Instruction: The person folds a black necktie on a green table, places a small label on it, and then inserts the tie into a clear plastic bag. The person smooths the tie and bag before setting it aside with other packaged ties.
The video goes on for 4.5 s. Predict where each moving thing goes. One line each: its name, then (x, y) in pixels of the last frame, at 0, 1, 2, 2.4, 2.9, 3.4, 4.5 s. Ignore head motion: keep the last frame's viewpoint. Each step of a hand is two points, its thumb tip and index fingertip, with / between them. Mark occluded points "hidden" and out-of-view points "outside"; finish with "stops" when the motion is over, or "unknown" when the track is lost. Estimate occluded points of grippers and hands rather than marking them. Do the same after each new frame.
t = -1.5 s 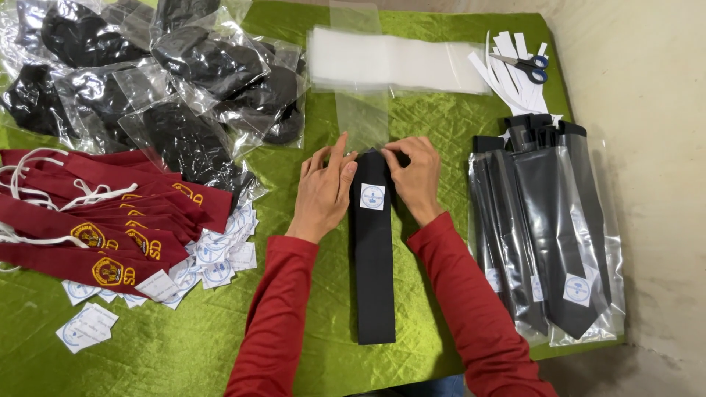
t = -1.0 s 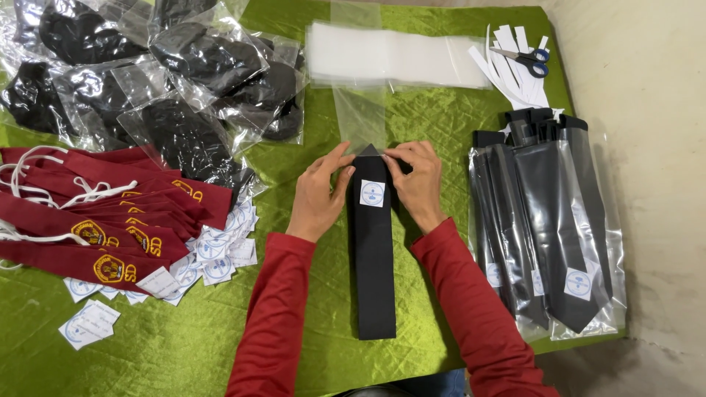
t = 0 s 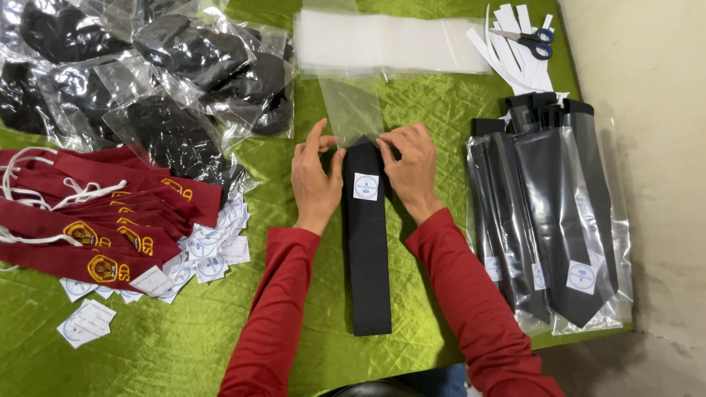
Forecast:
black necktie: (367, 238) (365, 245) (371, 254) (373, 259) (370, 249) (374, 251) (368, 250)
small white label with blue stamp: (366, 187) (359, 194) (363, 202) (379, 205) (382, 196) (384, 193) (376, 196)
clear plastic sleeve bag: (346, 86) (336, 79) (344, 91) (342, 92) (335, 90) (332, 91) (310, 94)
left hand: (339, 153)/(326, 126) (334, 139)/(330, 127) (331, 142)/(329, 121) (325, 139)/(323, 117) (334, 153)/(334, 127) (331, 162)/(308, 121) (336, 152)/(294, 99)
right hand: (380, 138)/(380, 139) (361, 171)/(374, 165) (352, 179)/(366, 138) (356, 183)/(366, 141) (359, 170)/(370, 143) (361, 161)/(364, 154) (354, 166)/(363, 144)

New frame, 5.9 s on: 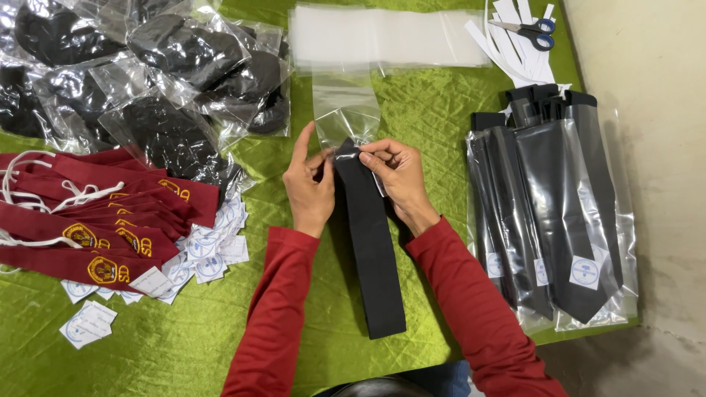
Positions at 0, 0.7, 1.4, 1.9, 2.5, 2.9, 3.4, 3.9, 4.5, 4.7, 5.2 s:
small white label with blue stamp: (379, 184) (378, 185) (377, 185) (375, 190) (362, 192) (363, 193) (357, 190) (352, 192) (351, 183) (352, 185) (350, 179)
clear plastic sleeve bag: (343, 86) (322, 89) (335, 92) (330, 93) (329, 91) (330, 91) (331, 92) (325, 94) (324, 93) (321, 93) (327, 92)
left hand: (330, 159)/(311, 120) (330, 172)/(318, 123) (336, 146)/(332, 123) (321, 138)/(334, 127) (323, 136)/(336, 126) (326, 138)/(338, 126) (304, 135)/(343, 127) (286, 137)/(338, 125) (291, 134)/(337, 124) (292, 129)/(334, 119) (299, 130)/(338, 123)
right hand: (358, 152)/(360, 145) (357, 157)/(366, 141) (374, 156)/(380, 129) (365, 176)/(370, 149) (373, 191)/(381, 190) (368, 194)/(378, 208) (364, 210)/(365, 188) (343, 221)/(354, 183) (351, 191)/(363, 172) (342, 202)/(350, 180) (345, 213)/(352, 179)

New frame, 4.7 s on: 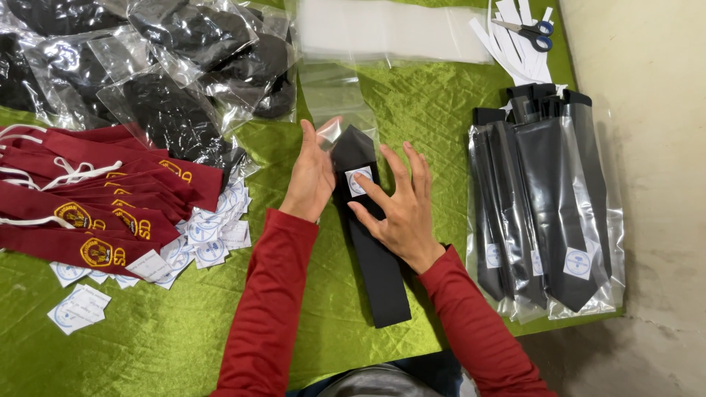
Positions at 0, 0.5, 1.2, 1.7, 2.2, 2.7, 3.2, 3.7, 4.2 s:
small white label with blue stamp: (360, 182) (358, 176) (356, 179) (356, 187) (352, 187) (359, 183) (357, 175) (352, 174) (346, 171)
clear plastic sleeve bag: (332, 88) (338, 88) (332, 88) (332, 95) (329, 102) (350, 141) (359, 179) (356, 205) (352, 217)
left hand: (301, 123)/(342, 115) (310, 124)/(346, 119) (308, 136)/(348, 133) (295, 156)/(330, 163) (330, 175)/(360, 166) (357, 224)/(352, 212) (353, 260)/(353, 242) (346, 283)/(353, 262) (351, 299)/(363, 283)
right hand: (349, 198)/(358, 177) (353, 210)/(360, 176) (377, 329)/(379, 298) (406, 323)/(375, 290) (400, 310)/(389, 287) (398, 309)/(394, 282) (387, 314)/(382, 290) (387, 317)/(380, 311) (385, 310)/(380, 302)

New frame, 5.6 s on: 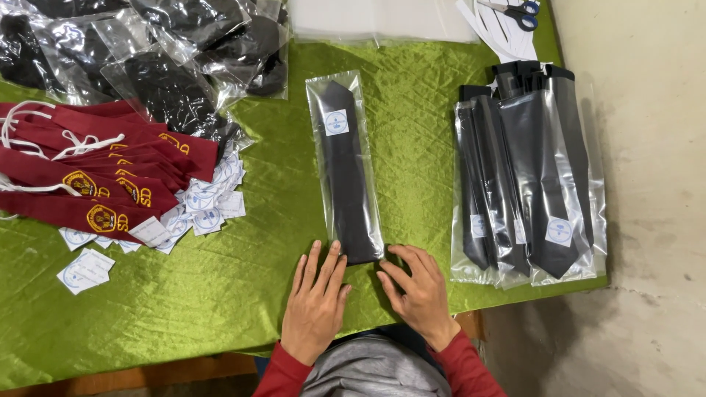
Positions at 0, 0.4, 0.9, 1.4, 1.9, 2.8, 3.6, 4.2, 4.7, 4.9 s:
small white label with blue stamp: (336, 122) (336, 122) (336, 122) (348, 124) (350, 121) (346, 134) stops
clear plastic sleeve bag: (344, 168) (344, 168) (344, 168) (352, 168) (353, 166) (356, 178) stops
left hand: (351, 287)/(347, 256) (349, 283)/(358, 255) (348, 286)/(354, 261) (349, 268)/(356, 261) (354, 270)/(357, 267) (365, 280)/(370, 254) (366, 279)/(370, 257) (366, 273)/(368, 251) (303, 265)/(322, 253) (297, 260)/(315, 250)
right hand: (380, 272)/(383, 262) (389, 266)/(377, 246) (384, 268)/(378, 249) (375, 264)/(381, 255) (373, 263)/(379, 254) (370, 260)/(358, 235) (329, 138)/(326, 103) (336, 204)/(326, 173) (366, 277)/(362, 260) (370, 278)/(369, 267)

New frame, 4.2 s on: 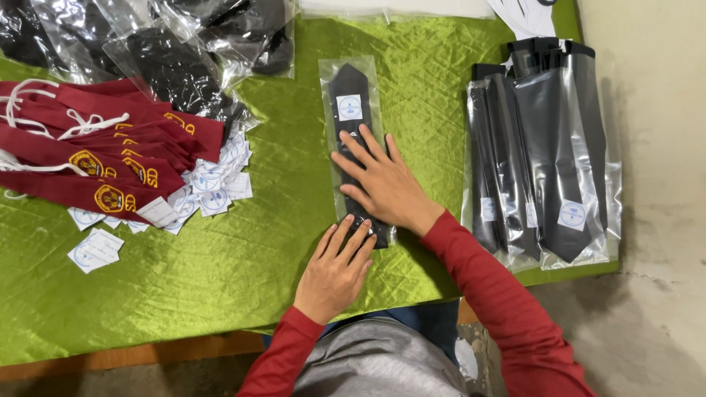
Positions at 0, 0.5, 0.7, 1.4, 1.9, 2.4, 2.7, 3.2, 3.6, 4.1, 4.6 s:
black necktie: (357, 157) (357, 157) (357, 157) (365, 174) (363, 202) (391, 133) (362, 162) (354, 147) stops
small white label with blue stamp: (350, 107) (350, 107) (350, 107) (366, 128) (361, 190) (355, 259) (356, 225) (358, 195) stops
clear plastic sleeve bag: (357, 151) (357, 151) (357, 151) (368, 169) (368, 200) (393, 141) (367, 167) (357, 152) stops
left hand: (372, 259)/(374, 237) (308, 250)/(328, 238) (303, 245)/(321, 235) (360, 251)/(341, 229) (342, 284)/(380, 292) (354, 260)/(329, 211) (350, 250)/(325, 211) (351, 262)/(345, 239) (353, 261)/(348, 240) (346, 261)/(352, 251) (355, 268)/(365, 242)
right hand: (342, 188)/(332, 156) (372, 263)/(369, 245) (376, 263)/(376, 252) (370, 274)/(373, 251) (359, 252)/(338, 241) (420, 121)/(425, 127) (398, 98)/(394, 92) (394, 78)/(394, 64) (386, 88)/(381, 68) (367, 84)/(366, 55) (384, 77)/(379, 70)

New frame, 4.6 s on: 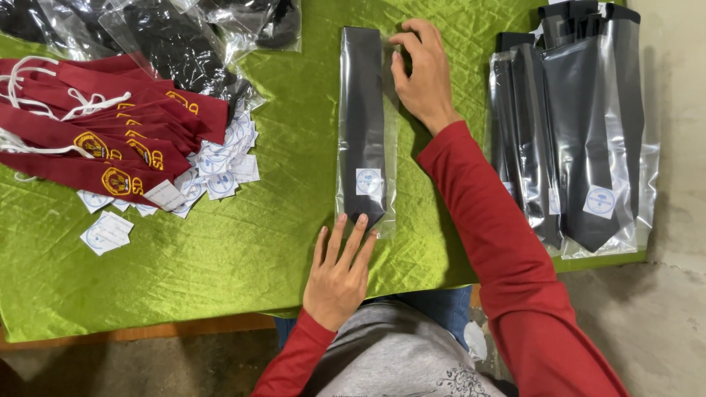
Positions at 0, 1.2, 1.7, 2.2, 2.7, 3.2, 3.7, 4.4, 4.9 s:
right hand: (397, 52)/(393, 45) (362, 118)/(350, 87) (370, 71)/(356, 53) (371, 60)/(377, 22) (368, 58)/(368, 21) (372, 52)/(366, 32) (388, 43)/(379, 31) (401, 31)/(384, 25) (357, 186)/(346, 162)

